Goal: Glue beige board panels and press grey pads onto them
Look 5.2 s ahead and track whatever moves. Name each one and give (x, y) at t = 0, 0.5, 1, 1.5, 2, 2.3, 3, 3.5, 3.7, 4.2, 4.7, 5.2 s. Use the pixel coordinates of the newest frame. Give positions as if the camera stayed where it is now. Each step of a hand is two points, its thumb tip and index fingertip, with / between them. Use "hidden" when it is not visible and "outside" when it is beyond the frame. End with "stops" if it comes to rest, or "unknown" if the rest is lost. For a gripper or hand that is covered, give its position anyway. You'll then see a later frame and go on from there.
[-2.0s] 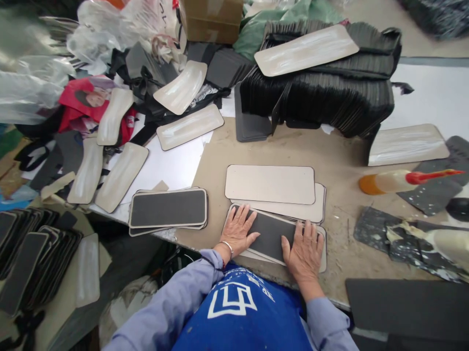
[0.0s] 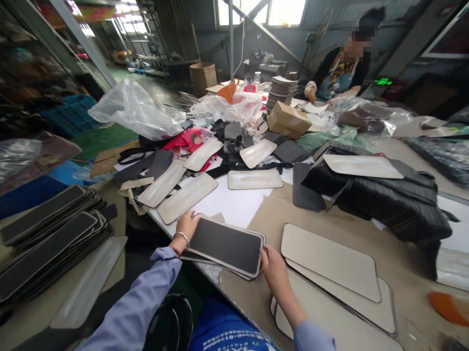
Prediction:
glued beige board panel: (255, 179) (258, 179) (262, 179) (279, 205) (339, 253) (335, 257) (338, 247) stops
grey pad: (306, 190) (306, 190) (306, 190) (306, 190) (306, 190) (306, 190) (306, 190) (309, 190) (308, 188) (296, 206) (315, 306) (319, 262)

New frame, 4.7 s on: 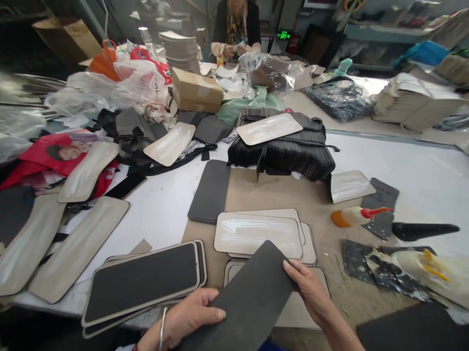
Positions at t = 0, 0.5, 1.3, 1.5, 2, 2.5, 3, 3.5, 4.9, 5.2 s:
glued beige board panel: (258, 234) (258, 234) (258, 234) (258, 234) (261, 228) (261, 229) (260, 232) (255, 239) (147, 281) (147, 281)
grey pad: (245, 300) (254, 239) (257, 233) (258, 231) (257, 232) (257, 232) (259, 233) (258, 237) (147, 281) (147, 281)
glued beige board panel: (81, 248) (81, 248) (81, 248) (81, 248) (81, 248) (81, 248) (81, 248) (81, 248) hidden (171, 246)
left hand: (227, 309)/(229, 308) (222, 220)/(214, 225) (226, 216)/(221, 217) (222, 217)/(217, 217) (223, 222)/(218, 226) (224, 222)/(218, 227) (222, 223)/(218, 228) (207, 227)/(205, 233) unknown
right hand: (284, 260)/(277, 261) (296, 244)/(304, 256) (295, 240)/(298, 247) (295, 240)/(297, 247) (295, 239)/(297, 246) (295, 238)/(298, 244) (303, 241)/(302, 242) (291, 241)/(298, 251) (212, 270)/(213, 281) (217, 259)/(210, 268)

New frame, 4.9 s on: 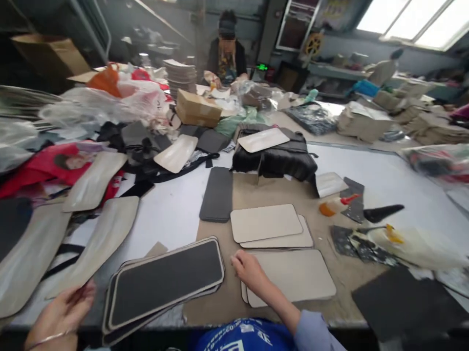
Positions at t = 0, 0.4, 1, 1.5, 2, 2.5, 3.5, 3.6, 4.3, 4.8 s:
glued beige board panel: hidden (202, 237) (259, 242) (293, 244) (293, 243) stops
grey pad: (217, 194) (217, 194) (217, 194) (220, 191) (218, 192) (258, 217) (288, 292) (288, 273) (283, 247) (281, 246)
right hand: (233, 258)/(235, 268) (242, 242)/(235, 252) unknown

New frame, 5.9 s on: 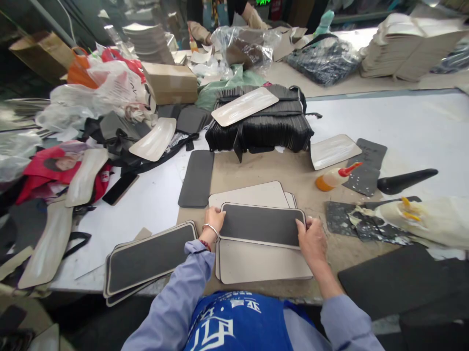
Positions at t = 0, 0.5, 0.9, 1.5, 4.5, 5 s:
glued beige board panel: (262, 225) (261, 227) (260, 227) (240, 231) hidden hidden
grey pad: (262, 225) (259, 229) (258, 229) (246, 228) hidden hidden
grey pad: (385, 276) (385, 276) (385, 276) (385, 276) (400, 284) (403, 294)
left hand: (224, 213)/(222, 214) (226, 212)/(222, 219) (228, 216)/(223, 220) (201, 221)/(201, 221) (372, 311)/(354, 298) (363, 291)/(361, 296)
right hand: (299, 221)/(305, 222) (298, 234)/(302, 243) (297, 236)/(301, 243) (285, 234)/(292, 242) (381, 311)/(368, 306) outside

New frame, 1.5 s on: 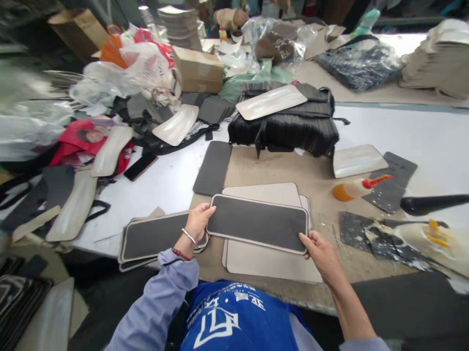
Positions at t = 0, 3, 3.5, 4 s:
grey pad: (257, 223) hidden hidden (158, 237)
grey pad: (399, 302) (406, 303) (406, 312) outside
left hand: (218, 208)/(216, 209) (380, 326)/(360, 311) (370, 306)/(368, 311) outside/(422, 333)
right hand: (299, 235)/(304, 244) (388, 329)/(373, 321) outside outside

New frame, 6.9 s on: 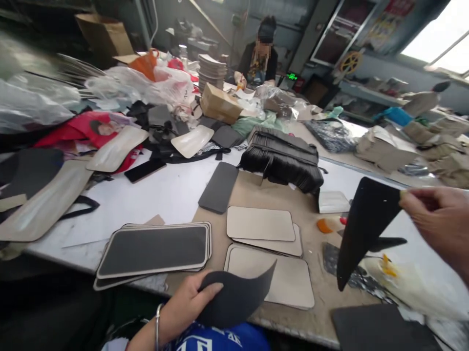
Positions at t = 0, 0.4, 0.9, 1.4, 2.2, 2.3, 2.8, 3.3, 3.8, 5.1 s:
glued beige board panel: (366, 226) (274, 260) (279, 257) (279, 257) (279, 257) (279, 257) (280, 264) (283, 264) (284, 264) (225, 259)
grey pad: (236, 295) (223, 341) (252, 305) (277, 273) (272, 262) (272, 262) (270, 262) (274, 263) (274, 264) (230, 257)
left hand: (223, 283)/(229, 283) (210, 330)/(213, 348) (224, 264)/(224, 264) (255, 252)/(252, 251) (243, 244)/(238, 249) (242, 244)/(237, 249) (240, 246)/(233, 243) (237, 246)/(235, 246) (241, 250)/(236, 249) (186, 243)/(184, 241)
right hand: (405, 196)/(401, 198) (250, 272)/(247, 276) (325, 323)/(292, 313) (313, 274)/(310, 282) (305, 264)/(305, 272) (304, 263)/(305, 272) (303, 264)/(310, 265) (305, 261)/(311, 264) (308, 264)/(306, 269) (268, 251)/(268, 250)

